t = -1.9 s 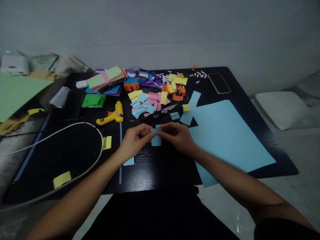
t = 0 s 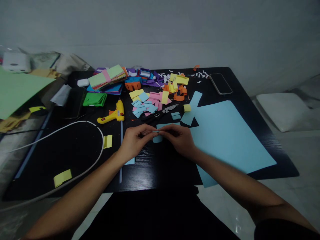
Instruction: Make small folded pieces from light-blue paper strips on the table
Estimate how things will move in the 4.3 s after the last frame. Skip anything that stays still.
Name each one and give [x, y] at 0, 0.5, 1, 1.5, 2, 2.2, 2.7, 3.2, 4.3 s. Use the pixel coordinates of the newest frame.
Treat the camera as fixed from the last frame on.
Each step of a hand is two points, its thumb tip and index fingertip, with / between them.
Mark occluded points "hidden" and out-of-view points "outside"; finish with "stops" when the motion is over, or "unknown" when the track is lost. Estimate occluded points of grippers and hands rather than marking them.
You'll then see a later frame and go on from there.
small folded light-blue paper strip: [158, 136] [158, 137] [157, 134] [159, 126] [155, 130] [155, 131] [155, 134] stops
left hand: [159, 134]/[158, 131] [157, 132]/[158, 132] [156, 131]/[157, 132] [158, 134]/[155, 133] [154, 131]/[156, 124] [154, 130]/[153, 127] [154, 135]/[157, 132] stops

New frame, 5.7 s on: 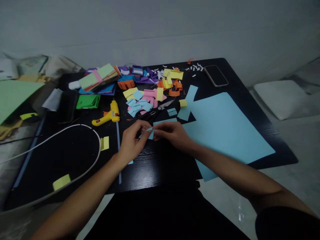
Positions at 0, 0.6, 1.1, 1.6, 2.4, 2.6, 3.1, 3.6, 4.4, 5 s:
small folded light-blue paper strip: [150, 133] [151, 132] [155, 136] [155, 139] [158, 141] [158, 142] [158, 141] [159, 138] stops
left hand: [152, 129]/[151, 129] [151, 131]/[151, 130] [149, 129]/[151, 128] [153, 134]/[152, 138] [154, 138]/[153, 141] [154, 139]/[153, 142] [153, 141]/[152, 142] [153, 139]/[158, 134] stops
right hand: [153, 133]/[152, 131] [152, 136]/[151, 130] [155, 132]/[152, 127] [154, 137]/[154, 136] [156, 138]/[154, 137] [155, 139]/[154, 137] [154, 140]/[155, 134] [155, 137]/[156, 129] [157, 132]/[155, 131] [156, 136]/[156, 133]

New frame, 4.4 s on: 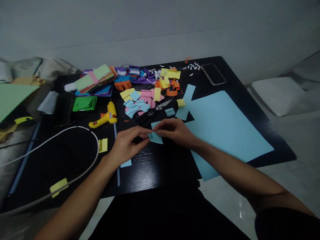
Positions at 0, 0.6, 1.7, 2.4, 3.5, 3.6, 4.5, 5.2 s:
small folded light-blue paper strip: [155, 137] [156, 139] [155, 136] [151, 136] [152, 137] [152, 137] [153, 141] [149, 140]

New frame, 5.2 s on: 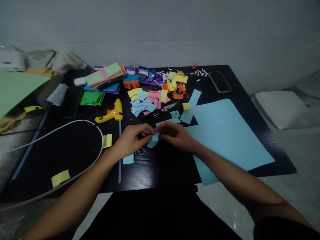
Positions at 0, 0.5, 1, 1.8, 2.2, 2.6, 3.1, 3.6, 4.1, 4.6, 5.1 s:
small folded light-blue paper strip: [153, 140] [152, 139] [153, 127] [158, 129] [159, 129] [159, 129] [158, 130] stops
left hand: [152, 135]/[155, 135] [149, 130]/[151, 130] [154, 132]/[152, 131] [155, 135]/[155, 132] [154, 133]/[156, 134] [156, 136]/[159, 135] [152, 137]/[158, 137] stops
right hand: [159, 137]/[156, 131] [156, 142]/[160, 136] [157, 135]/[161, 132] [157, 136]/[161, 127] [157, 136]/[160, 126] [157, 135]/[160, 126] [158, 133]/[157, 126] stops

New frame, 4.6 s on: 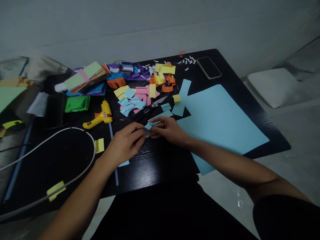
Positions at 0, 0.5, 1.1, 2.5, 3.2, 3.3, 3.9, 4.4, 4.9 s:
left hand: [144, 137]/[149, 134] [143, 137]/[150, 135] [141, 137]/[145, 137] [143, 131]/[144, 127] [144, 128]/[143, 126] [143, 129]/[142, 127] [144, 129]/[142, 132] [145, 129]/[142, 123] [144, 128]/[145, 127]

